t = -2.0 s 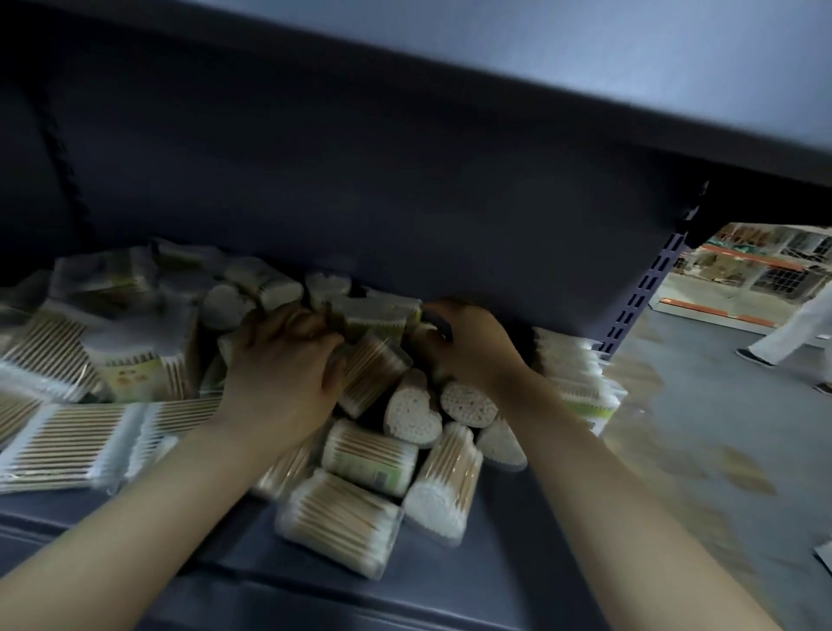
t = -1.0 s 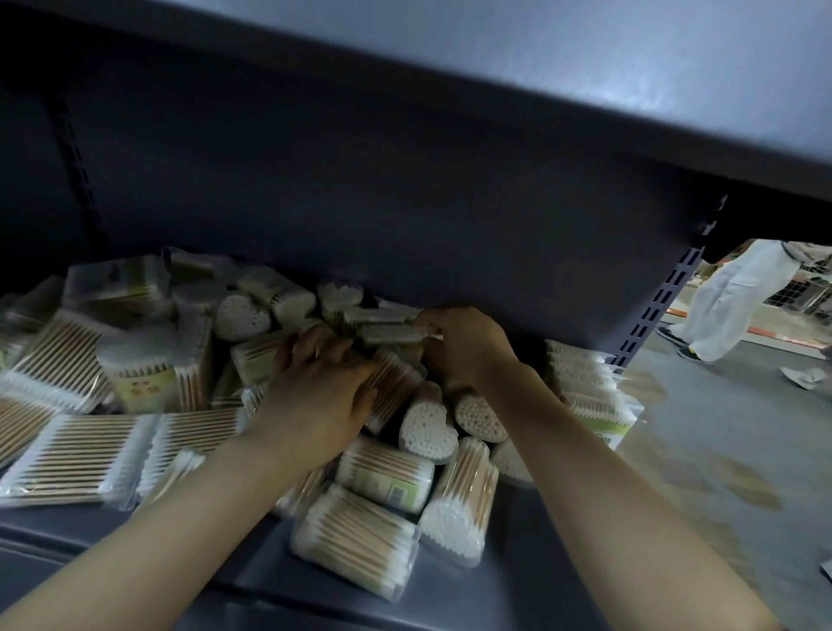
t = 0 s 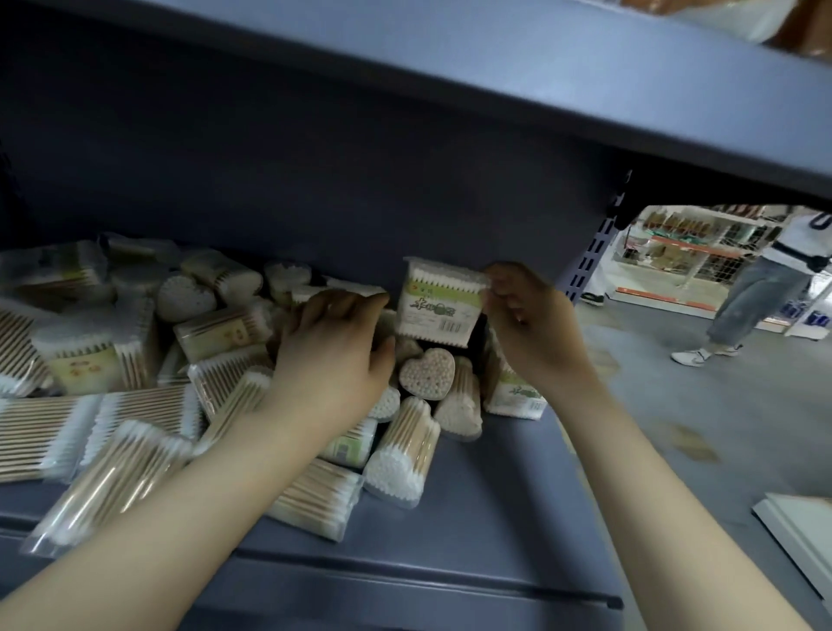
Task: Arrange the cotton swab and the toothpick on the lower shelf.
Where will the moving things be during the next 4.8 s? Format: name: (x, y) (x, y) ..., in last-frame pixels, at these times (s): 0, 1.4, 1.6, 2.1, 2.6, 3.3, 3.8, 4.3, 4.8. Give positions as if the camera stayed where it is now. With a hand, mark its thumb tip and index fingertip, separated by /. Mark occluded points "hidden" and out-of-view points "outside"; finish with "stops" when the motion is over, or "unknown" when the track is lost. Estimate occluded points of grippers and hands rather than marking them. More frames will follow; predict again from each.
green-label cotton swab pack: (439, 304) (543, 413) (541, 421) (530, 411) (519, 402) (522, 403) (511, 401) hidden hidden
left hand: (386, 342)/(371, 318) (488, 408)/(467, 370) (488, 414)/(478, 379) (462, 425)/(466, 388) (453, 433)/(457, 413) (487, 402)/(467, 363) (399, 375)/(385, 369) (429, 408)/(412, 367) (448, 421)/(457, 330)
right hand: (488, 289)/(476, 270) (572, 392)/(579, 395) (568, 405)/(568, 397) (538, 432)/(537, 369) (527, 427)/(524, 370) (529, 418)/(527, 352) (504, 389)/(494, 347) (456, 420)/(462, 339) (450, 425)/(450, 348)

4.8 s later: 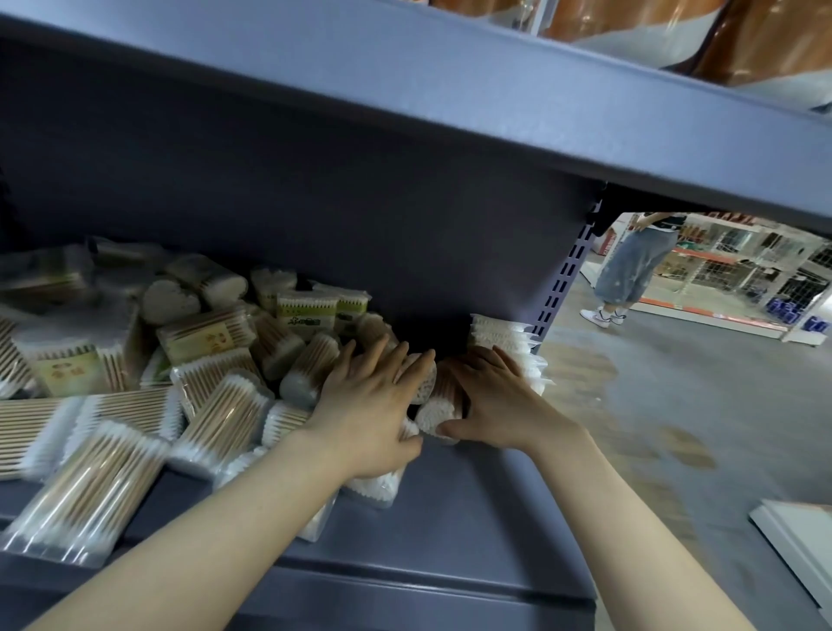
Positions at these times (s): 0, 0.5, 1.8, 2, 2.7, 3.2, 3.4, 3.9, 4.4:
green-label cotton swab pack: hidden hidden (523, 453) (507, 465) (508, 474) (525, 480) (522, 471) (512, 412) (499, 403)
heart-shaped cotton swab tub: (441, 402) (441, 405) (477, 449) (460, 455) (446, 460) (451, 479) (451, 475) stops
left hand: (426, 424)/(436, 334) (425, 419)/(419, 328) (410, 411)/(441, 365) (408, 408)/(439, 363) (404, 395)/(419, 366) (483, 446)/(475, 421) (480, 446)/(473, 415) (468, 446)/(455, 434) (466, 444)/(467, 409)
right hand: (429, 428)/(432, 352) (432, 429)/(436, 351) (479, 495)/(477, 381) (458, 494)/(461, 383) (449, 497)/(454, 380) (526, 511)/(500, 430) (529, 503)/(496, 435) (526, 420)/(511, 386) (510, 393)/(495, 356)

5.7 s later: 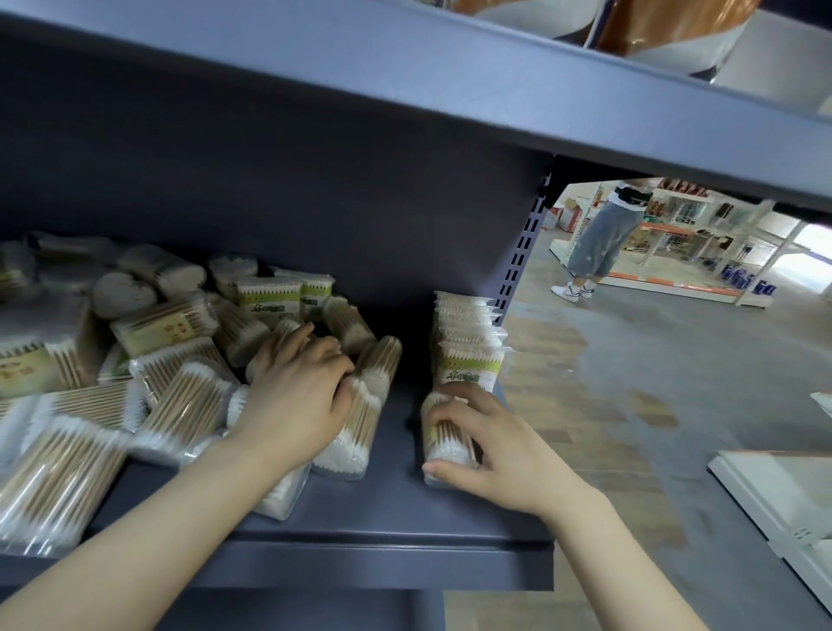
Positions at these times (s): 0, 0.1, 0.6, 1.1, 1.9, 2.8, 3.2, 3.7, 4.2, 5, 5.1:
green-label cotton swab pack: (269, 297) (269, 297) (269, 297) (269, 297) (269, 297) (265, 297) (283, 280) (312, 307) (362, 290) (405, 318) (406, 320)
heart-shaped cotton swab tub: (449, 440) (464, 437) (485, 425) (491, 436) stops
left hand: (348, 389)/(340, 394) (350, 389)/(342, 397) (365, 402)/(366, 376) (271, 371)/(277, 355) (219, 338)/(233, 335) (225, 332)/(226, 340) (231, 320)/(235, 307) (292, 327)/(284, 284) (310, 303)/(307, 242) (340, 298)/(352, 271) (363, 293)/(377, 266)
right hand: (425, 468)/(422, 422) (437, 471)/(434, 430) (446, 453)/(446, 390) (388, 382)/(379, 347) (303, 293)/(292, 261) (294, 289)/(282, 273) (312, 260)/(300, 243) (349, 276)/(335, 261) (380, 269)/(373, 253) (425, 297)/(419, 282) (428, 297)/(423, 281)

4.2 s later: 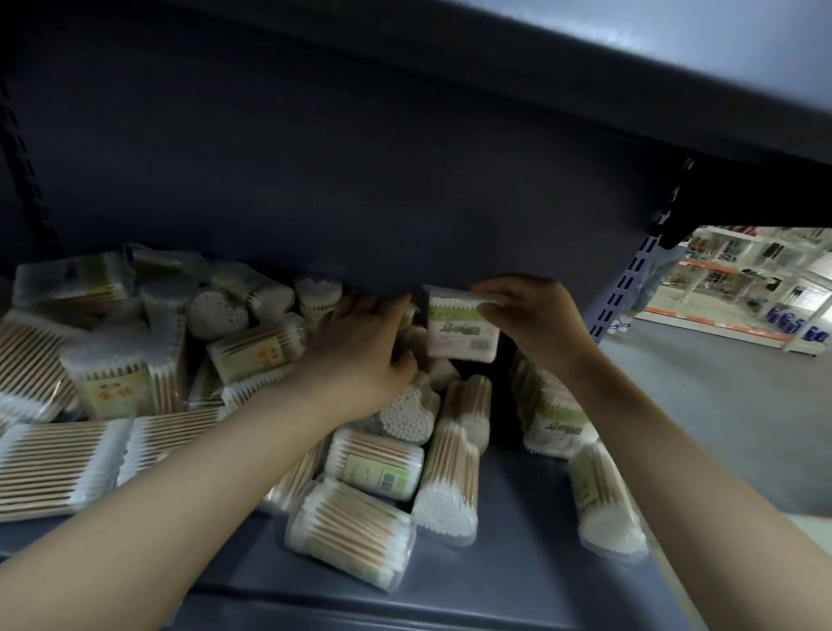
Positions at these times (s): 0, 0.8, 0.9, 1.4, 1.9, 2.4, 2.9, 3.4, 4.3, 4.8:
green-label cotton swab pack: (463, 327) (493, 356) (494, 358) (502, 360) (500, 357) (500, 352) (492, 349) stops
green-label cotton swab pack: (386, 316) (386, 316) (386, 316) (386, 316) (386, 316) (386, 316) (386, 316) (396, 318) (401, 309) (445, 350)
left hand: (416, 339)/(414, 272) (437, 333)/(447, 303) (459, 328)/(471, 300) (480, 339)/(496, 328) (465, 324)/(483, 318) (475, 319)/(487, 314) (472, 295)/(463, 275) (372, 312)/(388, 290) (382, 283)/(384, 269) (417, 314)/(427, 305)
right hand: (482, 305)/(473, 286) (515, 334)/(508, 318) (519, 335)/(512, 317) (548, 332)/(540, 319) (545, 340)/(526, 328) (545, 340)/(526, 326) (533, 322)/(516, 303) (525, 335)/(507, 317) (525, 341)/(513, 326) (528, 340)/(509, 326)

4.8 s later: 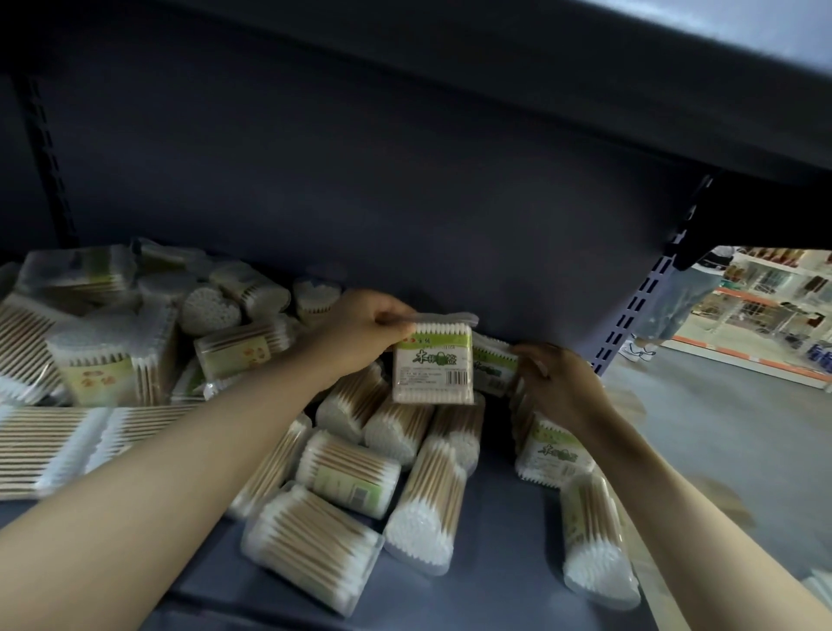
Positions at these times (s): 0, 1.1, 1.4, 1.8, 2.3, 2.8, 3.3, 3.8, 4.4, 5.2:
green-label cotton swab pack: (433, 362) (507, 358) (505, 370) (501, 377) (501, 374) (504, 373) (490, 367) stops
clear bag of long cotton swabs: (131, 507) (131, 507) (131, 507) (131, 507) (131, 507) (131, 507) (131, 507) (131, 507) (131, 507) (107, 532)
left hand: (410, 323)/(422, 315) (491, 314)/(499, 313) (488, 328)/(490, 326) (496, 354)/(498, 342) (486, 357)/(508, 328) (490, 361)/(508, 317) (382, 305)/(398, 290) (281, 322)/(297, 313) (148, 336)/(190, 323) (34, 605)/(165, 423)
right hand: (529, 358)/(510, 342) (578, 343)/(556, 339) (568, 351)/(551, 346) (561, 348)/(542, 342) (549, 355)/(533, 352) (551, 355)/(533, 346) (538, 346)/(518, 325) (462, 387)/(443, 360) (349, 371)/(331, 344) (301, 410)/(279, 384)

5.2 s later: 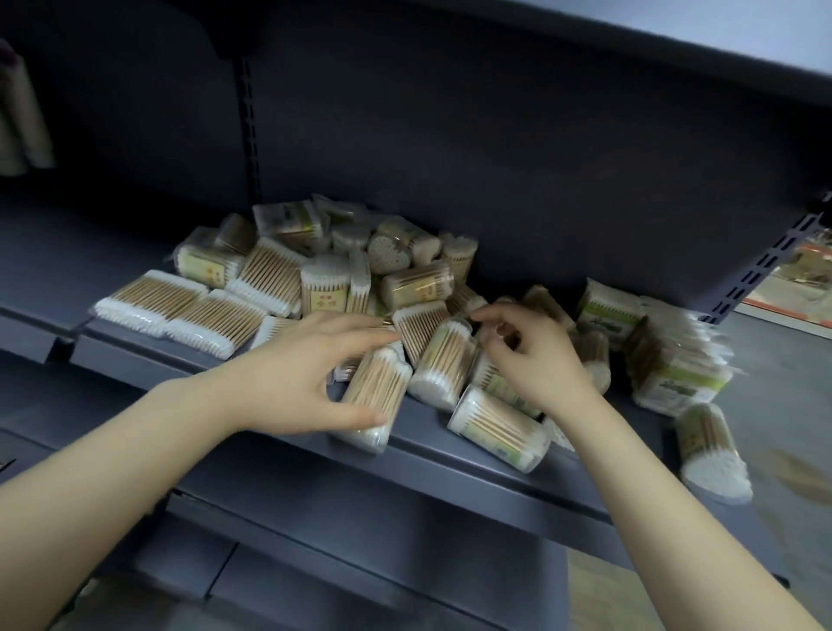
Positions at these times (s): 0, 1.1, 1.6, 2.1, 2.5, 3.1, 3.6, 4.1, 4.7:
clear bag of long cotton swabs: (373, 397) (593, 414) (664, 468) (685, 468) (677, 451) stops
left hand: (387, 418)/(412, 328) (624, 459)/(611, 321) (701, 504)/(659, 402) (715, 507)/(686, 383) (608, 372)/(570, 353) (504, 340)/(497, 309) (482, 341)/(484, 314) (482, 337)/(480, 312) (481, 327)/(483, 299)
right hand: (484, 331)/(464, 311) (699, 367)/(666, 338) (747, 425)/(718, 395) (753, 423)/(718, 389) (676, 393)/(643, 358) (568, 351)/(591, 334) (562, 344)/(578, 315) (556, 347)/(564, 308) (557, 335)/(558, 301)

